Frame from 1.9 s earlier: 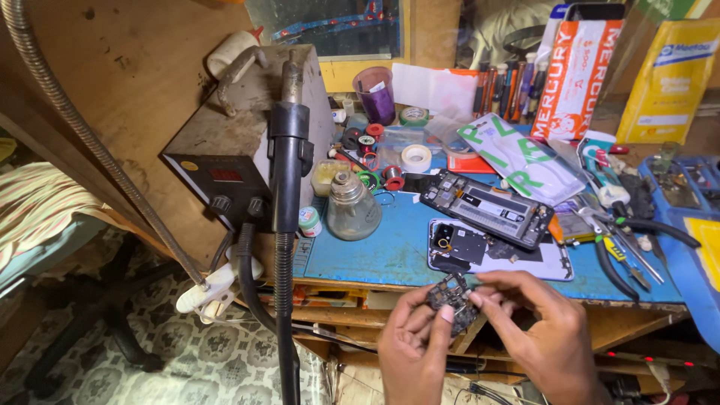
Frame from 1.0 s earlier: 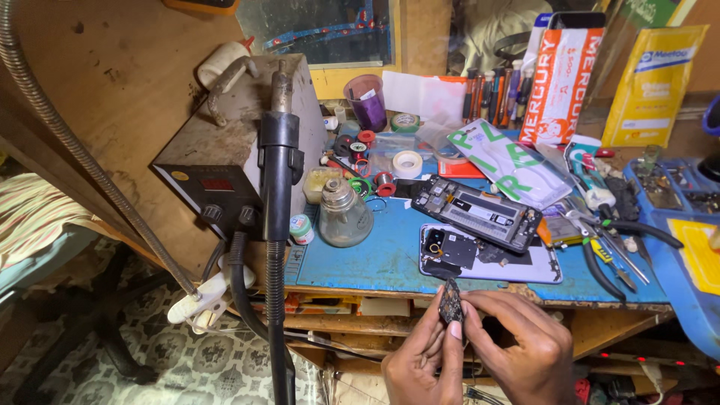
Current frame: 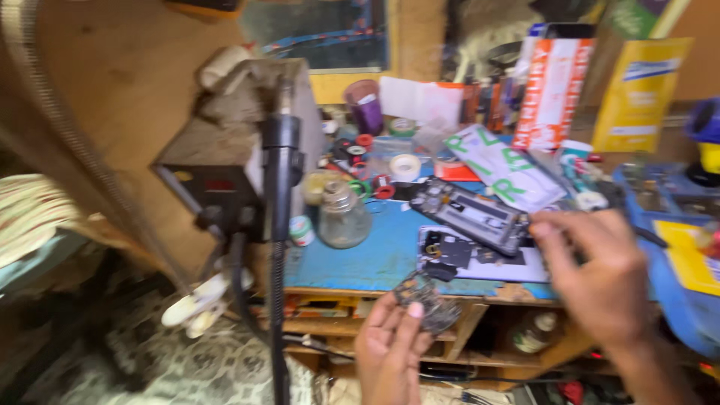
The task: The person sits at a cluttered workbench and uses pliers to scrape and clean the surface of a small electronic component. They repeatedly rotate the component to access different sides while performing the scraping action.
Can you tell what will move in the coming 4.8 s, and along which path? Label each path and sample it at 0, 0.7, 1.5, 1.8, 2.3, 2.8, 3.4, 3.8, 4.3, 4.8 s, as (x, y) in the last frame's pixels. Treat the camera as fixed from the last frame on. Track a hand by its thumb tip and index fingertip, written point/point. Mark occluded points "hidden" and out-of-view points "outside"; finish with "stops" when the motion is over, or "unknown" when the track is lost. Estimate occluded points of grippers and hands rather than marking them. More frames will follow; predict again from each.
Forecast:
small phone circuit board: (428, 304) (444, 308) (462, 320) (446, 312) (418, 302) (419, 299) stops
black and green handled pliers: (593, 238) (593, 238) (651, 215) (558, 327) (517, 332) (505, 333) (499, 336) (493, 321) stops
left hand: (417, 305)/(412, 284) (440, 313)/(441, 291) (441, 322)/(447, 299) (441, 315)/(426, 278) (415, 302)/(409, 283) (418, 304)/(393, 270) (426, 305)/(413, 276) (421, 298)/(424, 284) stops
right hand: (543, 232)/(545, 216) (583, 265)/(603, 214) (644, 247)/(652, 210) (554, 337)/(541, 292) (512, 348)/(503, 303) (502, 348)/(498, 303) (499, 350)/(490, 302) (497, 335)/(483, 284) (499, 333)/(478, 289) (497, 337)/(476, 292)

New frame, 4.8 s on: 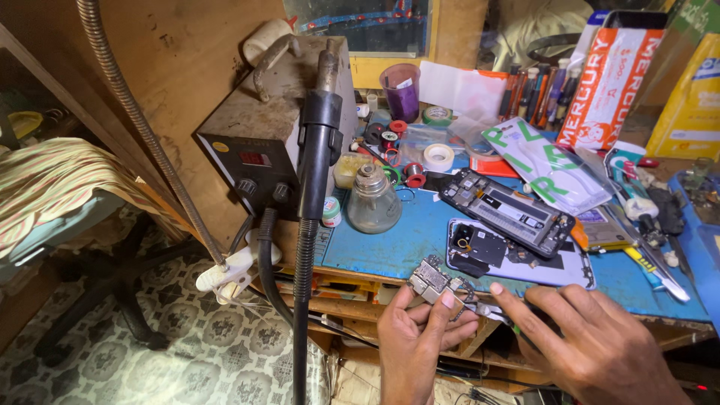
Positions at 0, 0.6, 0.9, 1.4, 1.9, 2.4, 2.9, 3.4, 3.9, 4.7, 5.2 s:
right hand: (521, 337)/(503, 289) (520, 334)/(501, 287) (519, 330)/(500, 286) (517, 331)/(499, 286) (518, 335)/(500, 288) (522, 344)/(503, 293) (524, 347)/(503, 296) (523, 344)/(503, 296) (522, 346)/(503, 298) (519, 350)/(503, 299) (512, 343)/(505, 304)

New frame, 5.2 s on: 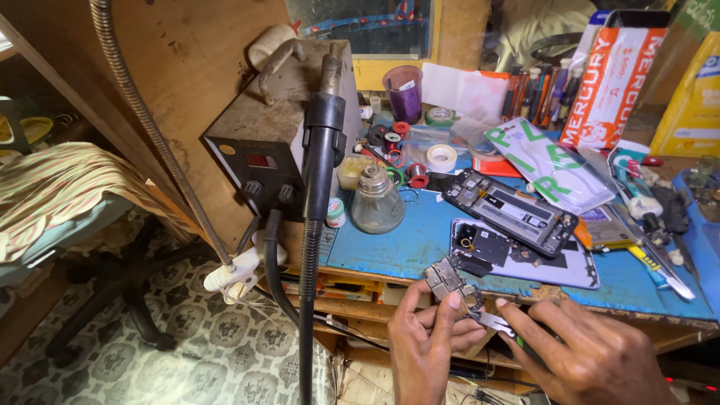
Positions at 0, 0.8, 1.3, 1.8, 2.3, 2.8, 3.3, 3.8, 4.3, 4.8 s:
small phone circuit board: (452, 287) (428, 280) (434, 281) (436, 282) (441, 284) (447, 285) (450, 287) (447, 286) (436, 285) (435, 282)
left hand: (452, 293)/(450, 285) (426, 288)/(429, 276) (434, 289)/(433, 281) (438, 289)/(434, 282) (445, 293)/(436, 281) (448, 293)/(443, 281) (453, 296)/(447, 286) (449, 295)/(444, 285) (436, 290)/(436, 281) (433, 289)/(434, 278)

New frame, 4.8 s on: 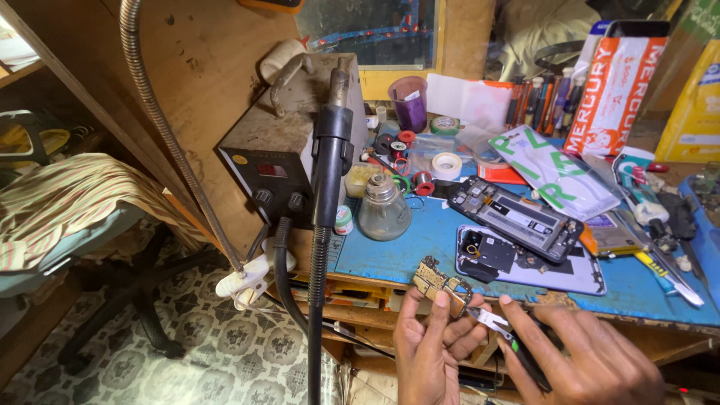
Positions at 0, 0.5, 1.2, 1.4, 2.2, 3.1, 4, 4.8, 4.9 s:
black and green handled pliers: (516, 341) (519, 339) (529, 340) (524, 341) (502, 343) (516, 324) (512, 337) stops
left hand: (440, 293)/(442, 283) (446, 295)/(443, 286) (456, 298)/(451, 286) (453, 298)/(450, 287) (435, 297)/(439, 288) (432, 292)/(434, 281) (442, 293)/(448, 282) (448, 298)/(450, 288) (448, 300)/(449, 288)
right hand: (513, 341)/(510, 297) (517, 340)/(510, 295) (524, 343)/(514, 300) (518, 342)/(511, 301) (512, 343)/(503, 310) (515, 340)/(505, 304) stops

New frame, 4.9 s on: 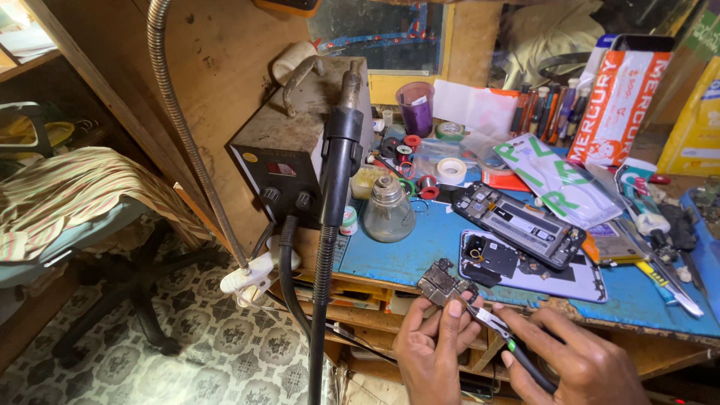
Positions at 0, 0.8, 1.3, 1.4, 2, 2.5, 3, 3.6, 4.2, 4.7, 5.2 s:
small phone circuit board: (447, 288) (476, 308) (446, 280) (447, 280) (456, 283) (459, 283) (462, 282) (458, 283) (462, 281) (465, 283) (447, 285)
black and green handled pliers: (513, 341) (522, 344) (534, 338) (529, 340) (525, 337) (527, 337) (531, 337) (527, 334) (528, 335) (530, 337) (507, 343)
left hand: (453, 303)/(453, 291) (471, 315)/(466, 288) (453, 299)/(455, 285) (454, 300)/(458, 286) (457, 299)/(469, 286) (461, 301)/(470, 284) (464, 300)/(472, 282) (460, 298)/(466, 281) (462, 299)/(468, 281) (467, 302)/(474, 285) (454, 301)/(456, 294)
right hand: (513, 356)/(504, 307) (520, 360)/(517, 325) (531, 347)/(531, 303) (530, 347)/(528, 302) (530, 347)/(521, 298) (531, 347)/(521, 300) (532, 348)/(521, 304) (533, 348)/(519, 302) (532, 348)/(519, 303) (530, 346)/(520, 305) (512, 350)/(513, 318)

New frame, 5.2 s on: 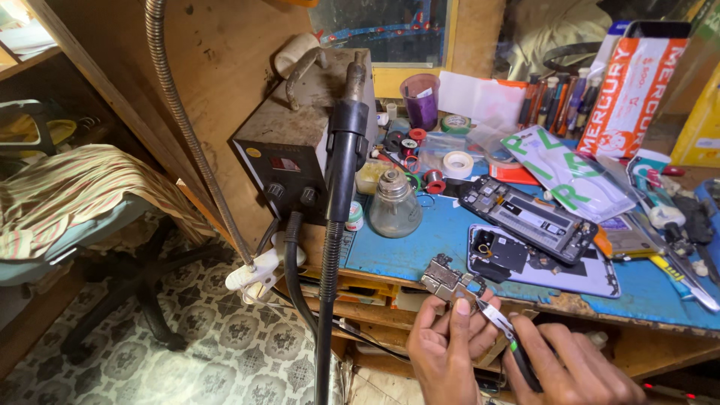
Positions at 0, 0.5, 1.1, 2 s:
small phone circuit board: (453, 282) (454, 282) (458, 282) (474, 284)
black and green handled pliers: (514, 342) (527, 336) (529, 336) (547, 338)
left hand: (460, 299)/(462, 292) (459, 300)/(466, 291) (463, 300)/(469, 288) (474, 302)/(483, 288)
right hand: (519, 349)/(521, 317) (527, 340)/(527, 302) (533, 334)/(524, 296) (548, 340)/(549, 305)

